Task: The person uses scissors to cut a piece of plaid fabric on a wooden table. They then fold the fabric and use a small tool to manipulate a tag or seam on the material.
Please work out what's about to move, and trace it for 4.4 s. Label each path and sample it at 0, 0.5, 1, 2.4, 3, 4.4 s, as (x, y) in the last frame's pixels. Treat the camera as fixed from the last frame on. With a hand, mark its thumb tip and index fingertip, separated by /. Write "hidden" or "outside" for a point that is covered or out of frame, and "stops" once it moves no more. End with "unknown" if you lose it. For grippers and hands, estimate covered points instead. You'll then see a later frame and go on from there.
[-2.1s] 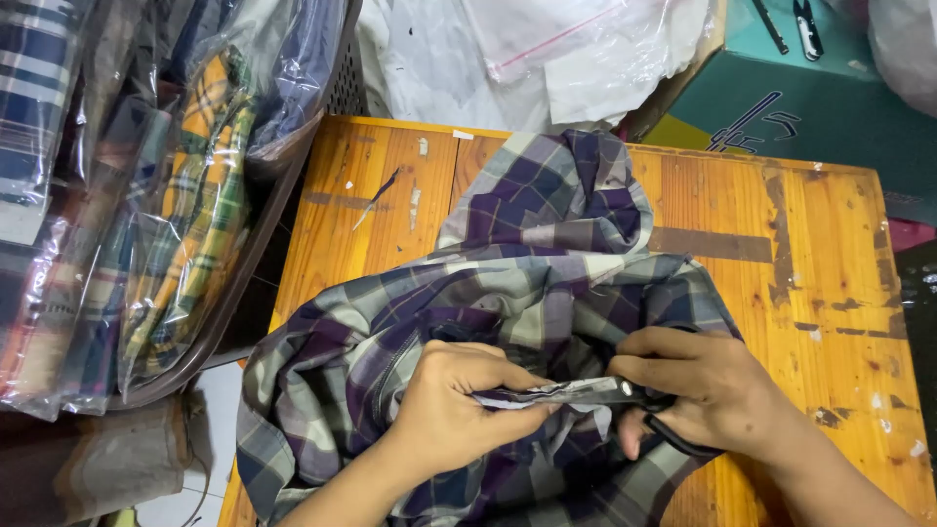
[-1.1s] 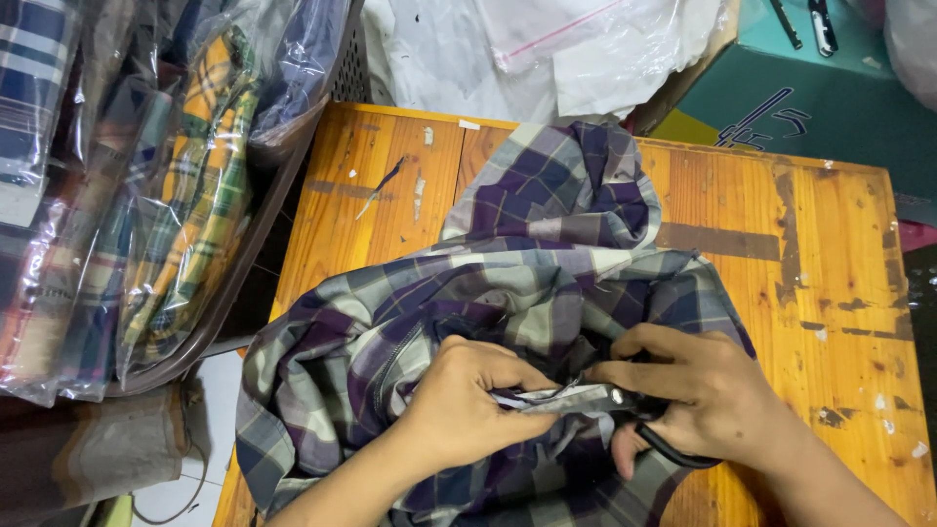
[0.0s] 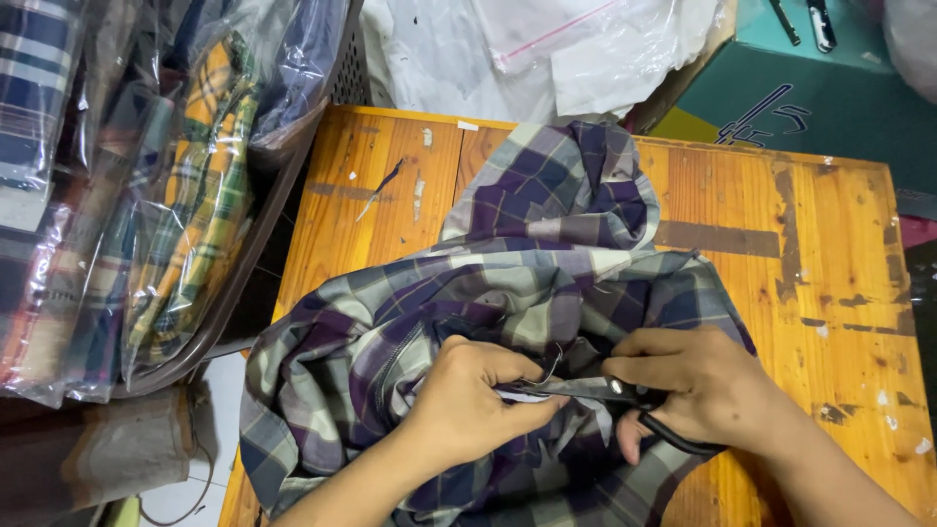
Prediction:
large black-handled scissors: (627, 392) (672, 352) (634, 368) (696, 337) (710, 341) (674, 391)
left hand: (565, 399)/(544, 392) (570, 398)/(562, 378) (472, 314)/(499, 306) (513, 368)/(526, 360) (533, 382)/(546, 370) (582, 413)/(586, 391)
right hand: (601, 451)/(604, 383) (642, 386)/(636, 347) (588, 406)/(616, 375) (635, 366)/(676, 345) (660, 377)/(686, 339) (605, 395)/(650, 393)

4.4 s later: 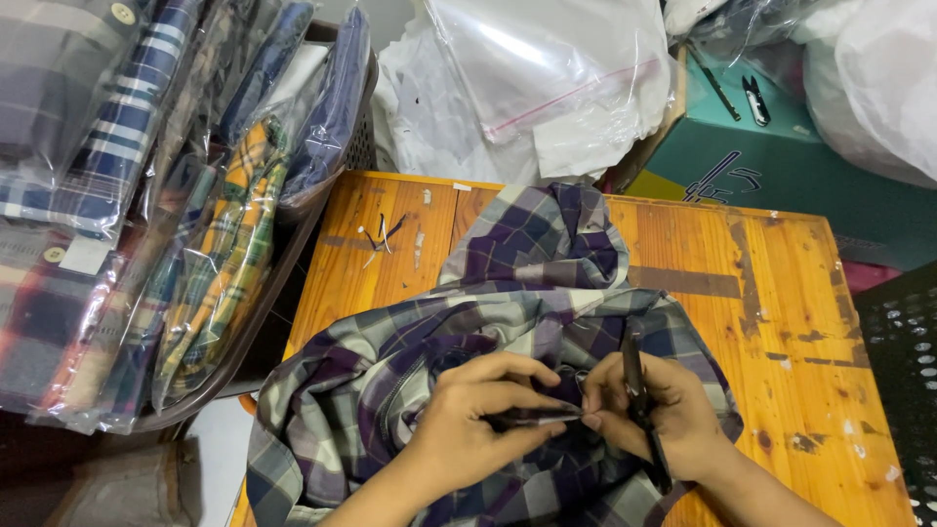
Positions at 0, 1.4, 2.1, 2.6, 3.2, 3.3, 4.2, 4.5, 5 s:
large black-handled scissors: (641, 405) (621, 400) (611, 410) (608, 411) (608, 413) (608, 413) (603, 420) (602, 420) (602, 428)
left hand: (562, 424)/(564, 404) (529, 392)/(532, 387) (532, 404)/(536, 396) (534, 404)/(536, 405) (534, 406)/(530, 408) (534, 406)/(529, 413) (545, 424)/(544, 424) (545, 426)/(541, 428) (537, 438)/(550, 425)
right hand: (584, 412)/(622, 408) (616, 459)/(578, 382) (600, 468)/(571, 405) (615, 463)/(575, 422) (620, 466)/(575, 427) (620, 469)/(580, 427) (614, 482)/(572, 428) (601, 472)/(570, 429) (587, 489)/(582, 410)

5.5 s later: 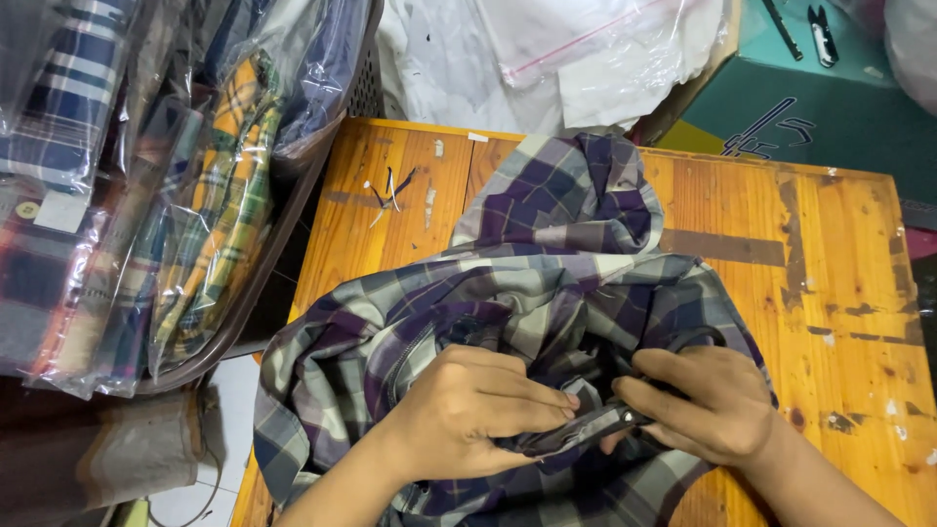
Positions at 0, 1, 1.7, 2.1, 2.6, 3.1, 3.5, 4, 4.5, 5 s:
large black-handled scissors: (632, 414) (652, 418) (654, 420) (669, 431) (699, 430) (664, 410) (654, 404) (675, 381) (703, 345) (713, 347)
left hand: (570, 451)/(568, 424) (551, 408)/(545, 457) (533, 423)/(534, 457) (538, 437)/(538, 469) (545, 455)/(533, 476) (551, 474)/(549, 474) (555, 465)/(545, 472) (548, 497)/(553, 487) (540, 410)/(539, 426) (561, 408)/(518, 455)
right hand: (654, 428)/(627, 385) (644, 399)/(643, 392) (624, 399)/(645, 394) (627, 398)/(674, 401) (638, 449)/(690, 381) (613, 435)/(636, 415) (594, 418)/(628, 418) (613, 381)/(653, 384) (637, 347)/(679, 348) (643, 347)/(688, 351)

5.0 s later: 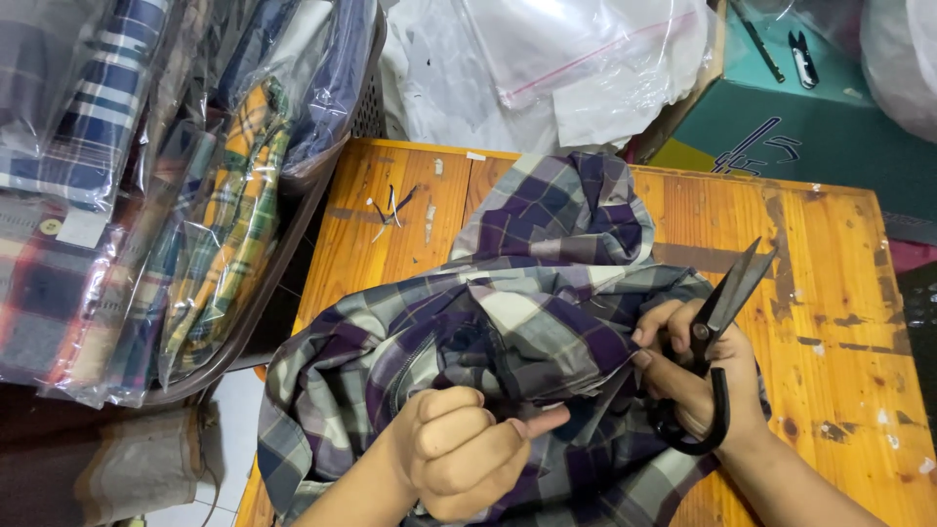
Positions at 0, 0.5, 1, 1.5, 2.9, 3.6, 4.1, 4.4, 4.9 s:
large black-handled scissors: (703, 348) (699, 344) (696, 342) (694, 342) (681, 400) (673, 396) (660, 376) (651, 388) (643, 396)
left hand: (558, 405)/(517, 450) (514, 405)/(519, 380) (567, 442)/(535, 395) (535, 394)/(549, 414) (575, 419)/(562, 390) (571, 402)/(573, 389) (544, 372)/(544, 359) (550, 389)/(553, 375) (557, 392)/(555, 377)
right hand: (637, 350)/(679, 353) (635, 350)/(676, 346) (633, 348)/(671, 344) (632, 345)/(673, 345) (611, 398)/(654, 399) (605, 418)/(645, 396) (636, 431)/(621, 352) (623, 440)/(619, 367) (619, 462)/(616, 374)

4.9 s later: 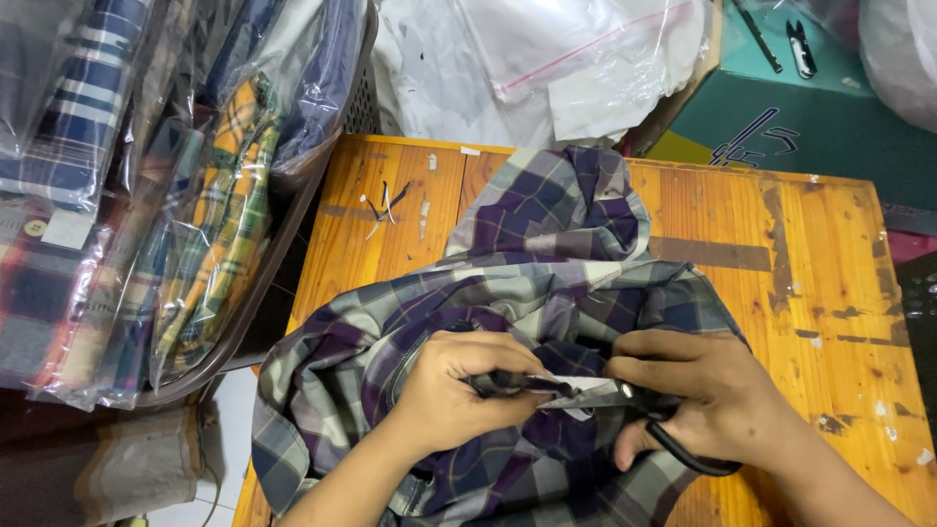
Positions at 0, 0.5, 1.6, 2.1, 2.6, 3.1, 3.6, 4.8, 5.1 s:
large black-handled scissors: (638, 398) (639, 395) (632, 397) (627, 397) (616, 399) (613, 403) (605, 416) (682, 352) (703, 285)
left hand: (550, 395)/(548, 381) (544, 395)/(542, 380) (550, 402)/(549, 385) (546, 400)/(544, 386) (551, 406)/(550, 392) (559, 410)/(557, 396) (565, 415)/(554, 419) (556, 395)/(548, 378) (532, 356)/(508, 352)
right hand: (615, 465)/(611, 376) (626, 479)/(601, 374) (615, 464)/(606, 377) (601, 464)/(595, 382) (586, 461)/(592, 374) (590, 432)/(584, 391) (610, 397)/(602, 384) (672, 389)/(654, 353) (656, 298)/(687, 260)

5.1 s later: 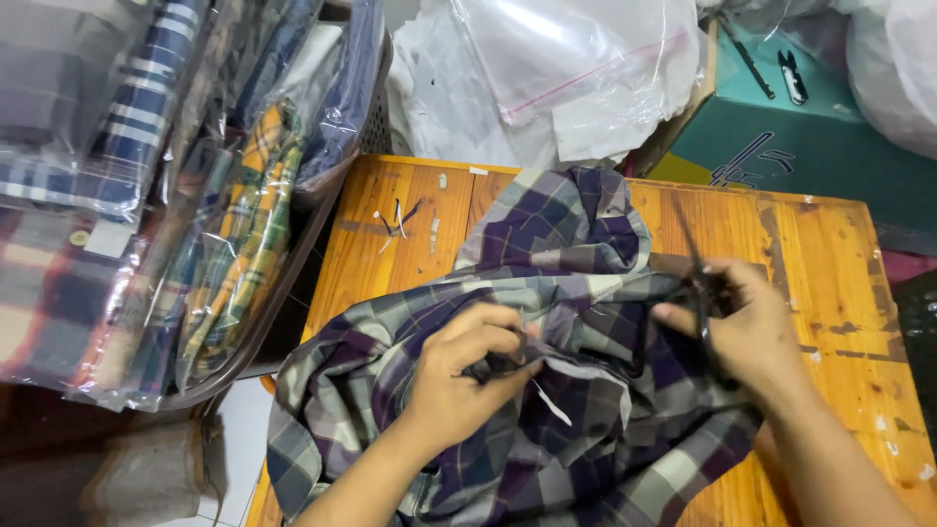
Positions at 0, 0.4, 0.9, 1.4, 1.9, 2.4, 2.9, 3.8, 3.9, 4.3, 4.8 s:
purple plaid shirt: (520, 363) (525, 376) (525, 407) (525, 407) (508, 416) (507, 412) (512, 424) (468, 435) (462, 444) (486, 440) (491, 437)
large black-handled scissors: (703, 300) (755, 282) (762, 261) (772, 281) (785, 292) stops
left hand: (539, 363)/(516, 358) (496, 339)/(488, 332) (428, 389)/(431, 386) (191, 508)/(177, 480) (481, 420)/(455, 382) (412, 474)/(419, 406) (469, 460)/(477, 455) outside/(353, 526) outside outside outside
right hand: (657, 312)/(686, 276) (727, 293)/(742, 261) (772, 279)/(763, 236) (779, 262)/(782, 248) (519, 452)/(530, 455) (910, 388)/outside (593, 427)/(575, 422) (689, 333)/(656, 312) (637, 363)/(628, 344) (501, 455)/(511, 451) (540, 422)/(548, 443)

